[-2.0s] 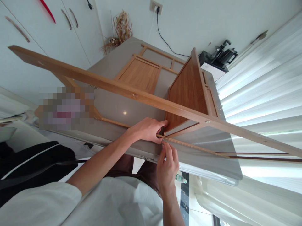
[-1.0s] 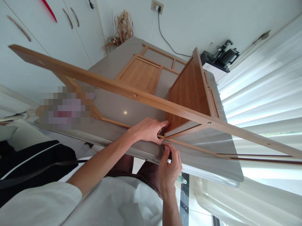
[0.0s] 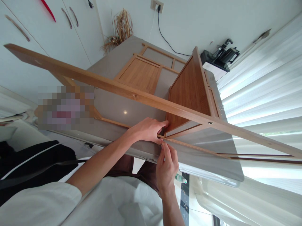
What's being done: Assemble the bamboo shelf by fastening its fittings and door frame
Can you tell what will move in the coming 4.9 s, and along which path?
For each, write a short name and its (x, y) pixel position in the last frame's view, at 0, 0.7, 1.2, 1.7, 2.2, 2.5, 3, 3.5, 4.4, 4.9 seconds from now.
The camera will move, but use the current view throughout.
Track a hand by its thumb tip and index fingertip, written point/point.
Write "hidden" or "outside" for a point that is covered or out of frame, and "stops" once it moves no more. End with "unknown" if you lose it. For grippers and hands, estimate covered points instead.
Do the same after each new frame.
right hand: (164, 150)/(162, 142) (168, 147)/(167, 142) (167, 148)/(165, 143) (166, 148)/(165, 142) (168, 147)/(168, 143) (169, 147)/(169, 144) (168, 148)/(167, 143) (164, 149)/(163, 142) (170, 146)/(168, 144) (168, 148)/(167, 144)

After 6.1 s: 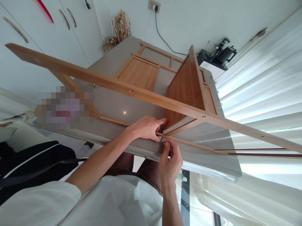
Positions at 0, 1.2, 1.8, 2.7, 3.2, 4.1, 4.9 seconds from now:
bamboo side frame with attached shelf panel: (163, 102) (164, 109) (158, 114) (160, 114) (160, 115) (162, 115) (163, 113)

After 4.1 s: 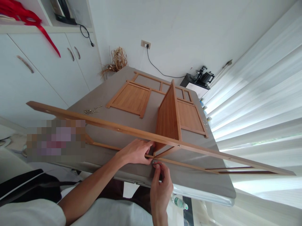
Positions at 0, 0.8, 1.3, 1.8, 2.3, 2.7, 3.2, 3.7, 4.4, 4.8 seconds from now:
right hand: (158, 167)/(157, 165) (159, 167)/(157, 165) (158, 169)/(156, 166) (156, 170)/(154, 164) (158, 168)/(157, 165) (158, 170)/(157, 166) (154, 171)/(153, 165) (156, 169)/(155, 164) (157, 169)/(155, 165) (154, 172)/(153, 165)

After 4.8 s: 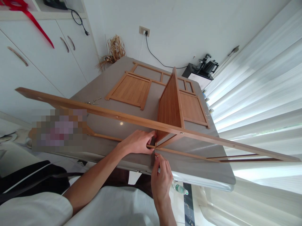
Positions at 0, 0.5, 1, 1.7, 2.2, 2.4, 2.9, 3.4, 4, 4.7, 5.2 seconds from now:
right hand: (156, 161)/(155, 155) (157, 161)/(153, 153) (159, 158)/(158, 153) (159, 159)/(158, 155) (158, 159)/(159, 155) (158, 158)/(156, 155) (162, 158)/(159, 155) (159, 157)/(157, 154) (159, 157)/(156, 154) (160, 157)/(157, 155) (156, 158)/(155, 153)

